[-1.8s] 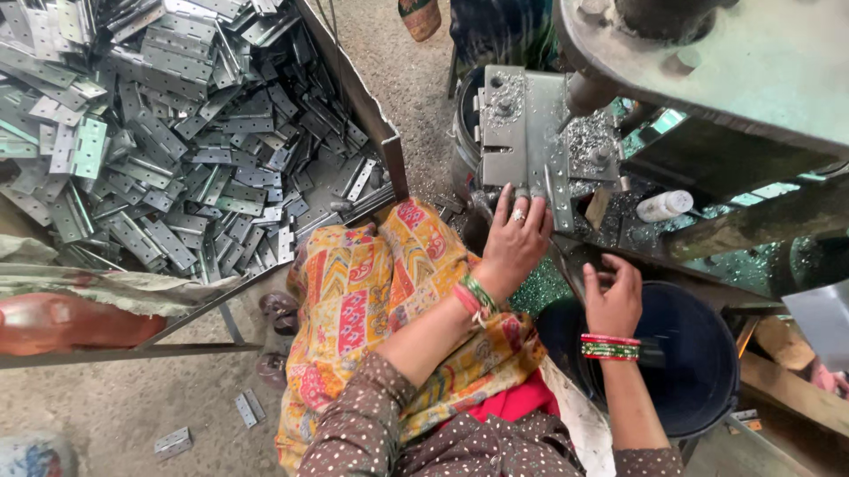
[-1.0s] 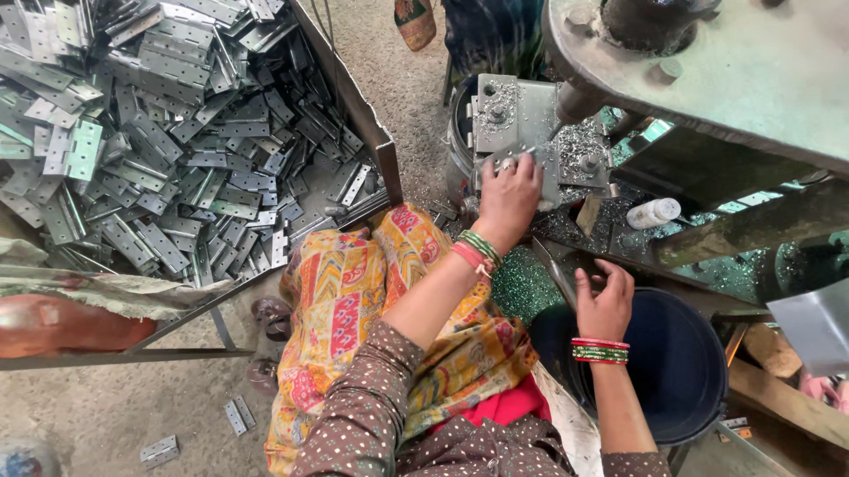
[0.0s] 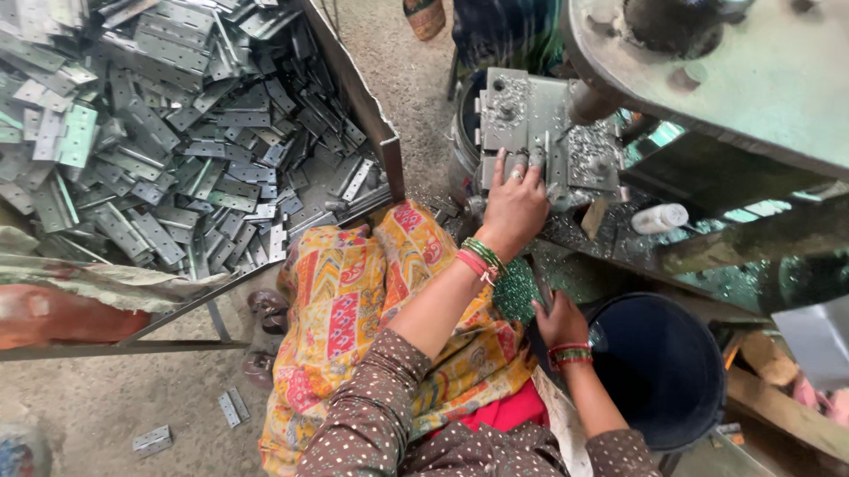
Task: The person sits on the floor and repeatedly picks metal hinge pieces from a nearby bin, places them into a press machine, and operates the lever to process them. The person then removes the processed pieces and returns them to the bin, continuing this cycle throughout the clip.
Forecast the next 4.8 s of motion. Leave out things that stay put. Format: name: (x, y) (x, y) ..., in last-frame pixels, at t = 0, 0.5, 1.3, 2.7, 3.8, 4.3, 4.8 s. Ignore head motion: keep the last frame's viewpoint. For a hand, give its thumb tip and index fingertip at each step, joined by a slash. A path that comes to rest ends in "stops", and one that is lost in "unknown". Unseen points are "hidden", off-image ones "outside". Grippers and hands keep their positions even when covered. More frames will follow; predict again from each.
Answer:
metal press lever: (540, 284) (551, 278) (542, 280) (542, 264) (539, 262) (537, 264) (546, 268)
steel hinge: (547, 159) (547, 148) (547, 128) (538, 110) stops
steel hinge: hidden hidden hidden hidden hidden (246, 194) (353, 169)
left hand: (544, 195)/(538, 175) (543, 182)/(538, 164) (539, 174)/(534, 167) (249, 193)/(229, 182) (225, 201)/(193, 191) (243, 196)/(228, 195) (347, 175)/(337, 164)
right hand: (536, 299)/(555, 294) (547, 300)/(570, 301) (538, 297)/(556, 300) (543, 292)/(565, 299) (544, 292)/(562, 297) (541, 293)/(556, 301) (542, 291)/(563, 289)

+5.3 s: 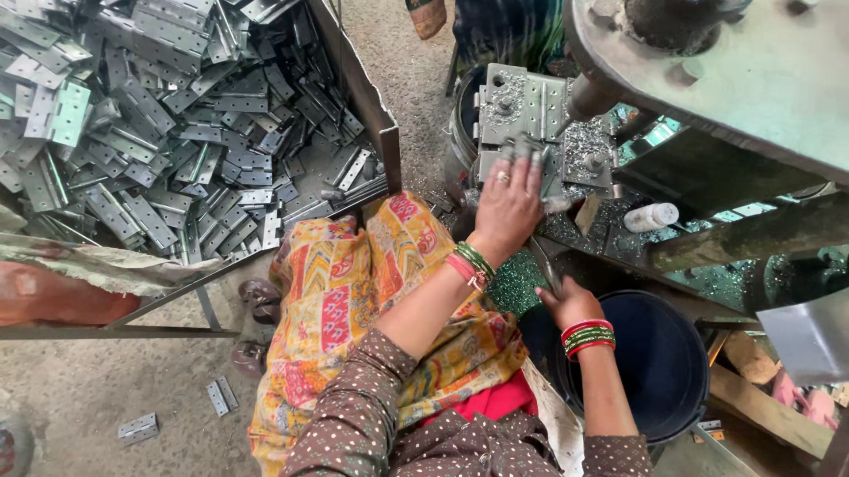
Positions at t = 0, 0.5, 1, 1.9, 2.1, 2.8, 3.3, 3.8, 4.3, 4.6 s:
metal press lever: (547, 268) (547, 272) (547, 276) (538, 286) (537, 281) (543, 281) (554, 272) stops
steel hinge: (541, 168) (541, 154) (545, 156) (543, 134) (545, 129) (547, 113) (553, 199) (536, 151) (526, 164) (545, 169)
left hand: (539, 198)/(532, 156) (538, 185)/(534, 161) (542, 186)/(535, 163) (538, 174)/(533, 161) (537, 176)/(532, 157) (539, 154)/(538, 148) (545, 229)/(546, 215) (530, 165)/(530, 156) (528, 184)/(504, 152) (541, 199)/(536, 175)
right hand: (537, 291)/(561, 292) (540, 293)/(559, 292) (540, 296)/(563, 299) (532, 298)/(551, 301) (527, 301)/(544, 304) (533, 295)/(550, 298) (544, 289)/(563, 288) stops

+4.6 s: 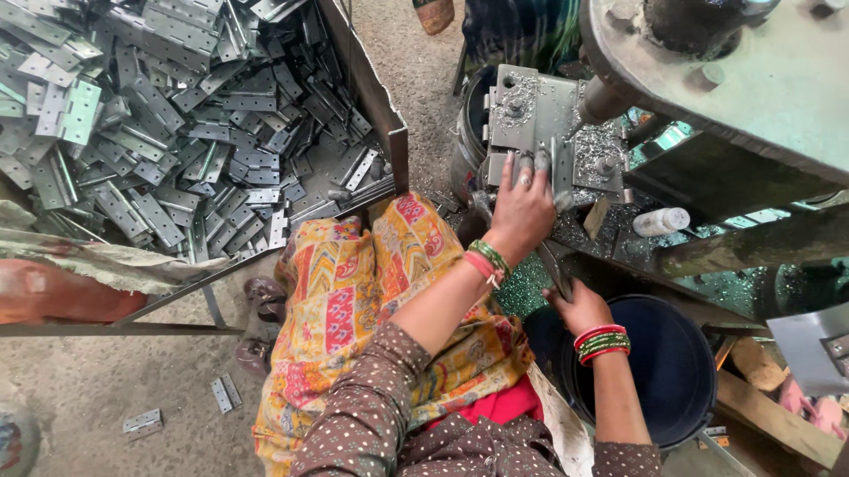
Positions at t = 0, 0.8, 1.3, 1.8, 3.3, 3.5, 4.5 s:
steel hinge: (552, 167) (551, 146) (555, 139) (554, 119) (548, 125) (557, 113) (560, 116)
left hand: (547, 197)/(542, 173) (549, 180)/(539, 161) (544, 184)/(539, 167) (545, 170)/(540, 159) (544, 171)/(536, 155) (554, 162)/(541, 149) (273, 182)/(270, 182)

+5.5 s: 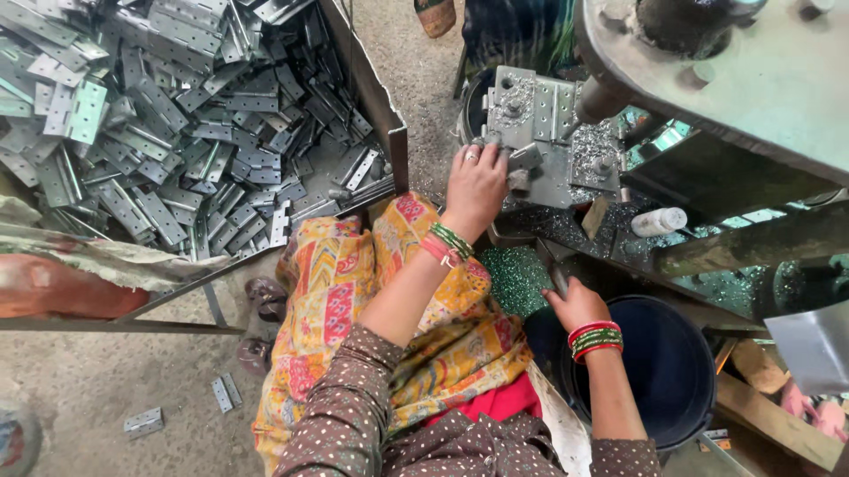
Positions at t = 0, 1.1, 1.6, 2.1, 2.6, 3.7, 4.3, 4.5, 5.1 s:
metal press lever: (553, 270) (555, 270) (553, 270) (554, 272) (550, 273) (538, 280) (543, 277) (551, 272) (545, 283)
steel hinge: (517, 158) (507, 144) (538, 148) (539, 140) (526, 158) (547, 154) (551, 136) (552, 142) (550, 130)
left hand: (500, 173)/(502, 149) (488, 172)/(491, 146) (507, 175)/(512, 157) (496, 168)/(513, 144) (517, 193)/(515, 156) (540, 193)/(539, 173) (541, 184)/(539, 170) (542, 180)/(538, 169) (540, 173)/(536, 161)
right hand: (545, 290)/(568, 290) (545, 291)/(568, 293) (544, 292)/(567, 293) (543, 293)/(565, 296) (541, 294)/(565, 296) (533, 297)/(549, 297) (533, 296)/(548, 298) (543, 293)/(562, 295) (535, 297)/(554, 298)

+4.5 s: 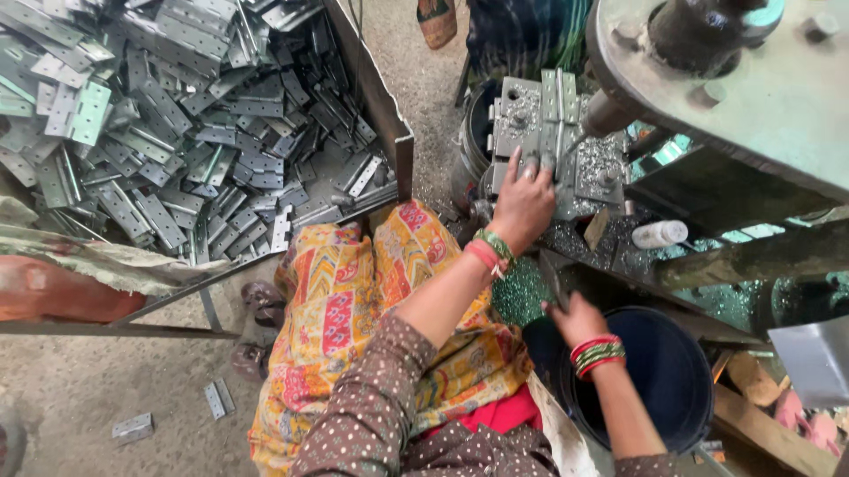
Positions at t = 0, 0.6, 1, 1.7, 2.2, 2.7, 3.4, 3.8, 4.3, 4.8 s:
steel hinge: (557, 152) (555, 141) (558, 126) (563, 220) (542, 164) (554, 171) (554, 167) (555, 162) (555, 155) (558, 141)
left hand: (546, 190)/(543, 179) (544, 183)/(541, 171) (548, 164)/(546, 154) (556, 235)/(558, 226) (532, 186)/(531, 155) (546, 205)/(544, 188) (546, 203)/(544, 183) (547, 202)/(545, 185) (546, 187)/(541, 173) (547, 185)/(543, 176)
right hand: (543, 302)/(562, 304) (536, 306)/(554, 307) (533, 303)/(548, 305) (552, 292)/(572, 284) (551, 292)/(568, 285) (548, 298)/(568, 294) (542, 305)/(564, 304) (533, 304)/(549, 302) (531, 303)/(546, 304) (542, 308)/(565, 303)

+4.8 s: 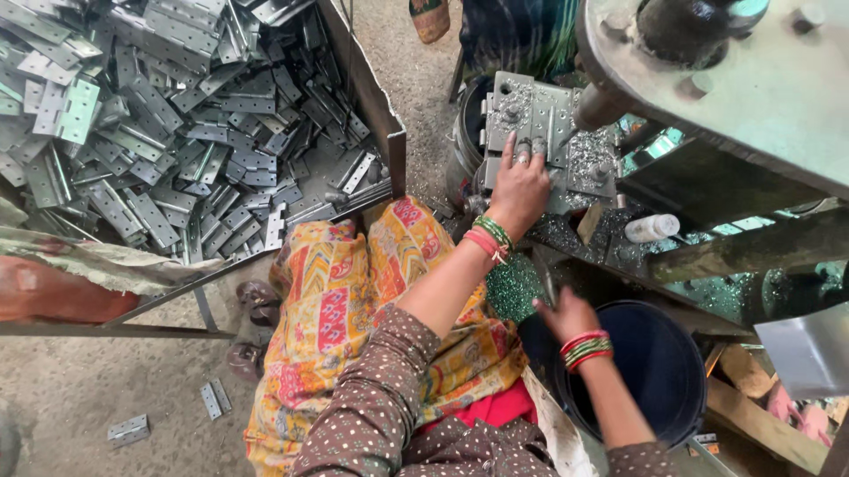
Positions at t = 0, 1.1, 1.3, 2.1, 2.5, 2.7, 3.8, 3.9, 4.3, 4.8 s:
steel hinge: (550, 135) (552, 115) stops
steel hinge: hidden hidden hidden (225, 225) (407, 133) (512, 147) (550, 160) (550, 166) (548, 154) (544, 154)
left hand: (540, 179)/(536, 170) (508, 175)/(500, 165) (339, 169)/(328, 165) (230, 226)/(229, 226) (408, 162)/(407, 145) (517, 210)/(534, 193) (548, 192)/(539, 174) (546, 199)/(537, 180) (541, 197)/(537, 184) (538, 194)/(534, 180)
right hand: (536, 302)/(559, 297) (520, 298)/(539, 289) (541, 305)/(565, 308) (542, 303)/(561, 306) (538, 293)/(564, 288) (543, 293)/(564, 289) (532, 299)/(549, 299) (528, 303)/(543, 303) (542, 303)/(565, 301) (526, 305)/(547, 301)

